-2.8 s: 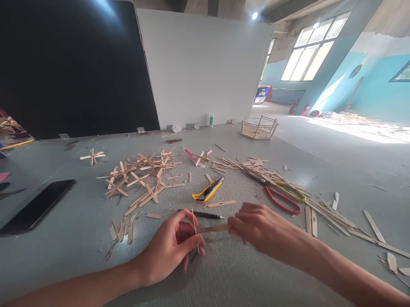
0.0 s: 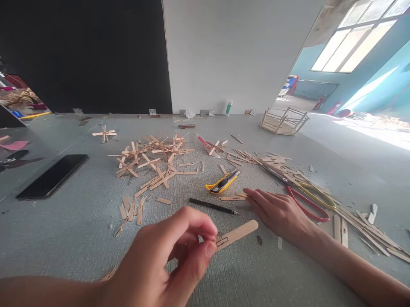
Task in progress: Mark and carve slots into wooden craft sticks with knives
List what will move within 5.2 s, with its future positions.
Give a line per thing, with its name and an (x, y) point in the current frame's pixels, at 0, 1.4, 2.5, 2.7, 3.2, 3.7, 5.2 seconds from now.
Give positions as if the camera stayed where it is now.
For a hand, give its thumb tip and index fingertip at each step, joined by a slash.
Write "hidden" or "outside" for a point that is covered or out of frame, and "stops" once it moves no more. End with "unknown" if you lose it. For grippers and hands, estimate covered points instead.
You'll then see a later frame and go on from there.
marked wooden craft stick: (223, 241) (206, 235) (207, 231) stops
slim yellow craft knife: (242, 195) hidden hidden (242, 214) (224, 210) (256, 247) (239, 243)
left hand: (214, 237)/(214, 240) (202, 230)/(194, 243) (205, 235)/(193, 242) (206, 233)/(192, 242) (207, 233)/(191, 242) (206, 232)/(185, 242) (204, 229)/(184, 238)
right hand: (253, 198)/(245, 193) (247, 234)/(226, 209) (251, 231)/(230, 207) (250, 224)/(232, 203) (253, 233)/(228, 212) (253, 250)/(225, 231) (252, 262)/(225, 234)

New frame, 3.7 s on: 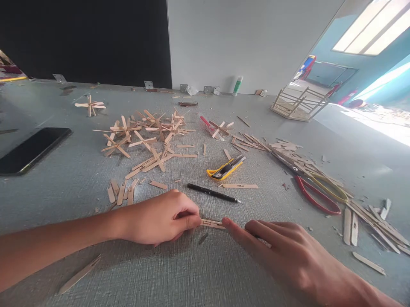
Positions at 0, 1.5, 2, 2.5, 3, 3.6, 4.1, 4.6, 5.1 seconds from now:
marked wooden craft stick: (208, 223) (207, 222) (208, 223) (208, 223) (208, 221) (207, 222) (207, 221) (210, 200) (205, 199)
slim yellow craft knife: (263, 242) (243, 236) (243, 240) (240, 244) hidden hidden (220, 241) (235, 216) (216, 236)
left hand: (205, 222)/(181, 232) (202, 218)/(180, 227) (201, 219)/(181, 231) (200, 219)/(182, 231) (202, 218)/(182, 232) (202, 219)/(182, 233) (205, 218)/(182, 234) (203, 205)/(197, 223) (202, 206)/(187, 229)
right hand: (258, 244)/(227, 222) (256, 258)/(226, 226) (260, 257)/(229, 229) (255, 259)/(227, 230) (257, 248)/(224, 223) (251, 236)/(220, 218) (229, 257)/(209, 232) (243, 223)/(220, 212) (207, 250)/(196, 228)

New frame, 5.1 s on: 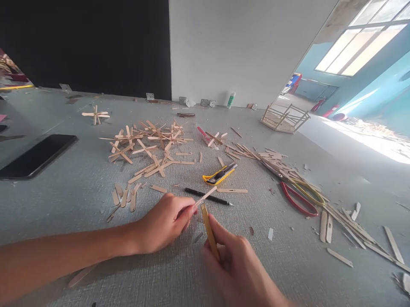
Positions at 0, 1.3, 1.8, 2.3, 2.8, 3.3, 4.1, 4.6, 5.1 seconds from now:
marked wooden craft stick: (201, 201) (209, 202) (209, 213) (200, 192) (193, 187) (207, 211) (210, 216) (212, 212) (201, 253)
slim yellow craft knife: (211, 235) (222, 221) (225, 228) (215, 232) (213, 237) (216, 252) (246, 262) (266, 257) (246, 281)
left hand: (198, 208)/(184, 228) (198, 216)/(187, 233) (196, 220)/(191, 235) (196, 203)/(185, 226) (192, 196)/(182, 220) (203, 217)/(192, 238) (204, 215)/(196, 232) (206, 215)/(200, 234) (183, 254)/(176, 257)
right hand: (202, 247)/(192, 229) (222, 227)/(218, 245) (226, 239)/(226, 256) (216, 226)/(199, 224) (223, 246)/(204, 218) (221, 253)/(205, 252) (232, 249)/(220, 243) (240, 238)/(229, 231) (223, 266)/(216, 265)

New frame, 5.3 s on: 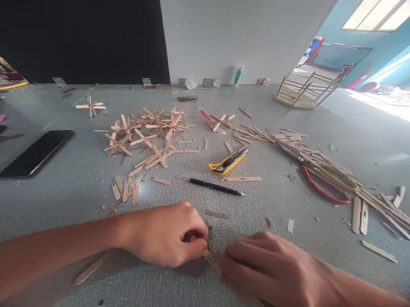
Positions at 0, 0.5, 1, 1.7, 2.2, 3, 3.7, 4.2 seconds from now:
slim yellow craft knife: (259, 299) (259, 297) (258, 294) (266, 293) (261, 291) (258, 306) (261, 294) (263, 287)
left hand: (197, 248)/(183, 254) (208, 245)/(186, 256) (204, 243)/(184, 248) (204, 244)/(188, 256) (205, 245)/(185, 255) stops
right hand: (234, 267)/(230, 283) (239, 273)/(225, 282) (235, 268)/(227, 279) (236, 260)/(254, 295) (230, 267)/(244, 292) (251, 285)/outside (242, 288)/(239, 297) (226, 276)/(244, 287)

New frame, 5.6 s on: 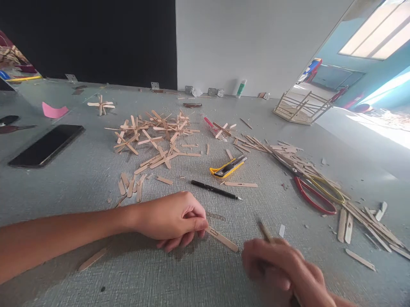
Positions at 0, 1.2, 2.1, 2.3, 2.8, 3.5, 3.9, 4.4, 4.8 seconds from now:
marked wooden craft stick: (215, 234) (221, 232) (224, 237) (220, 237) (218, 225) (220, 231) (217, 230) (212, 228) (218, 220)
slim yellow craft knife: (275, 252) (279, 254) (268, 261) (266, 264) (266, 255) (255, 251) (253, 253) (257, 249) (268, 239)
left hand: (210, 230)/(198, 241) (211, 234)/(220, 237) (203, 229)/(204, 245) (199, 231)/(208, 237) (211, 217)/(211, 231) (199, 229)/(197, 239) (193, 227)/(199, 236) (202, 221)/(197, 238) (209, 222)/(221, 219)
right hand: (260, 263)/(238, 253) (250, 256)/(240, 246) (239, 288)/(233, 256) (235, 273)/(226, 252) (239, 238)/(238, 247) (230, 237)/(230, 251) (227, 242)/(229, 252) (231, 225)/(232, 240) (237, 207)/(235, 220)

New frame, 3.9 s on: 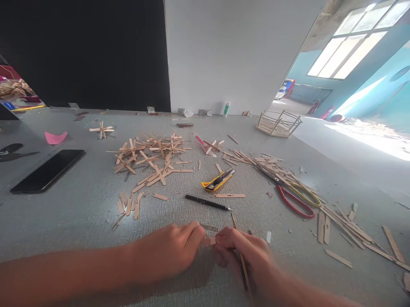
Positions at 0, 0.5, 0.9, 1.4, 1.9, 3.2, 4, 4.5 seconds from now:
marked wooden craft stick: (211, 241) (205, 238) (210, 230) (207, 229) (206, 239) (218, 217) (214, 228) (216, 238)
slim yellow craft knife: (243, 260) (244, 254) (252, 243) (250, 243) (247, 242) (260, 231) (342, 222) (264, 263)
left hand: (189, 241)/(194, 249) (195, 231)/(192, 248) (202, 233)/(213, 230) (202, 229)/(204, 241) (204, 238)/(207, 248) (219, 224)/(215, 233) (214, 219)/(211, 231) (214, 229)/(210, 242)
right hand: (219, 251)/(222, 262) (221, 233)/(223, 248) (224, 216)/(226, 229) (223, 217)/(222, 225) (223, 216)/(220, 226) (237, 208)/(232, 218) (289, 182)/(257, 187) (229, 243)/(232, 254)

